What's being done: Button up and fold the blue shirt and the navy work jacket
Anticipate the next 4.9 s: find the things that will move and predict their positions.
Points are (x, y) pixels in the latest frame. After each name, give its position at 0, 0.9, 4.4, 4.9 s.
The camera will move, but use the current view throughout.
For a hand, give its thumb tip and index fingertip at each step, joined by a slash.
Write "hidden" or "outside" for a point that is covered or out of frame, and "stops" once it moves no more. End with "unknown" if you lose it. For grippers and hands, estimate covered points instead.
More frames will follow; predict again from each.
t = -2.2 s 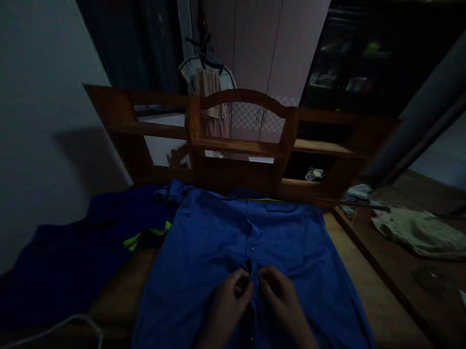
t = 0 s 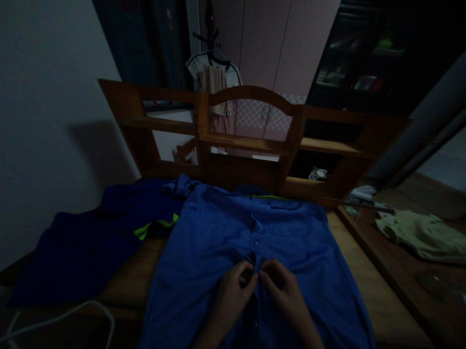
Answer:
blue button-up shirt: (256, 264) (255, 262) (256, 282) (256, 285)
right hand: (263, 272)/(262, 272) (264, 273)/(262, 273) outside outside

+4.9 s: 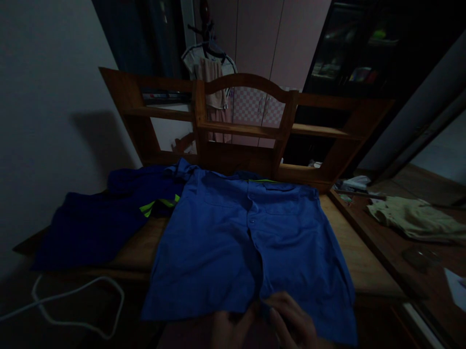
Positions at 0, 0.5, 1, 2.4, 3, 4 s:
blue button-up shirt: (252, 250) (251, 243) (252, 238) stops
left hand: (257, 300)/(251, 296) (256, 271)/(257, 276) (250, 250)/(250, 246) (251, 251)/(251, 249) (250, 252)/(251, 251) (253, 255)/(248, 246)
right hand: (274, 314)/(264, 307) (271, 273)/(265, 270) (252, 253)/(258, 249) (256, 255)/(255, 256) (257, 254)/(257, 257) (265, 252)/(264, 259)

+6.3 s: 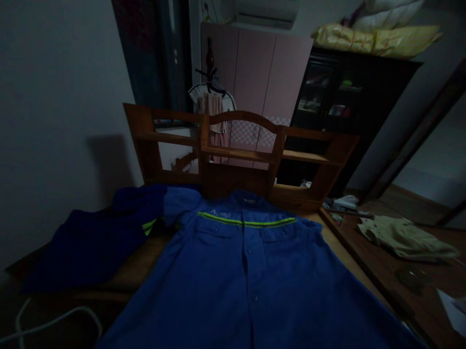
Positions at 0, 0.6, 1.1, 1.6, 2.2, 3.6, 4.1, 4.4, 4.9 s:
blue button-up shirt: hidden hidden (258, 260) (255, 261) (250, 258) (246, 259) (277, 231) (245, 262) (242, 273)

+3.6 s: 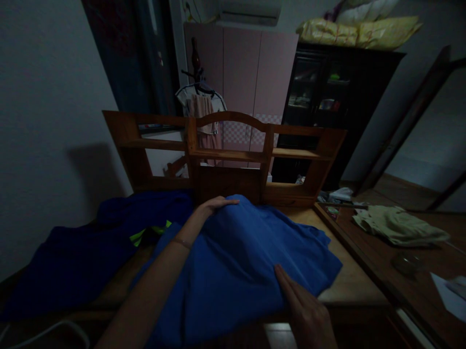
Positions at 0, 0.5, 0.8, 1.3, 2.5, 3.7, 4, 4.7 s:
blue button-up shirt: (240, 264) (260, 238) (237, 269) (238, 276) (329, 253) (317, 240) stops
left hand: (240, 202)/(234, 209) (181, 134)/(183, 135) (217, 178)/(213, 181) (220, 221)/(211, 220) (316, 239)/(308, 225) (295, 281)/(297, 263) (293, 272)/(294, 275) (307, 319)/(310, 290)
right hand: (300, 303)/(279, 271) (368, 238)/(352, 205) (302, 229)/(293, 217) (287, 246)/(289, 247) (401, 288)/(412, 282) unknown

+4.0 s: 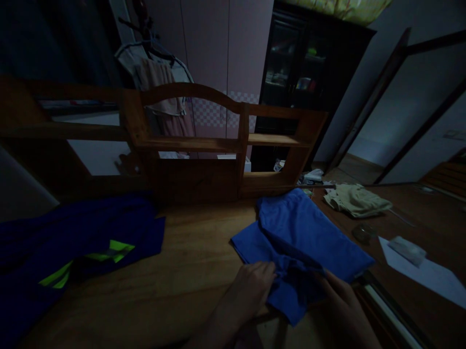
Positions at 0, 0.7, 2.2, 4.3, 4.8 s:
blue button-up shirt: (300, 247) (300, 244) (279, 235) stops
navy work jacket with reflective stripes: (66, 254) (66, 254) (66, 254) hidden (164, 276)
left hand: (274, 278)/(275, 281) (288, 327)/(291, 294) (237, 306)/(246, 283) unknown

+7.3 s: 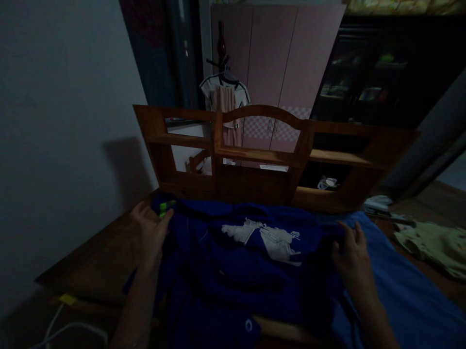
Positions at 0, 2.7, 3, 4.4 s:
navy work jacket with reflective stripes: (248, 269) (262, 265) (259, 273) (311, 125)
left hand: (174, 210)/(145, 203) (187, 213)/(196, 200) (232, 199)/(243, 191) outside

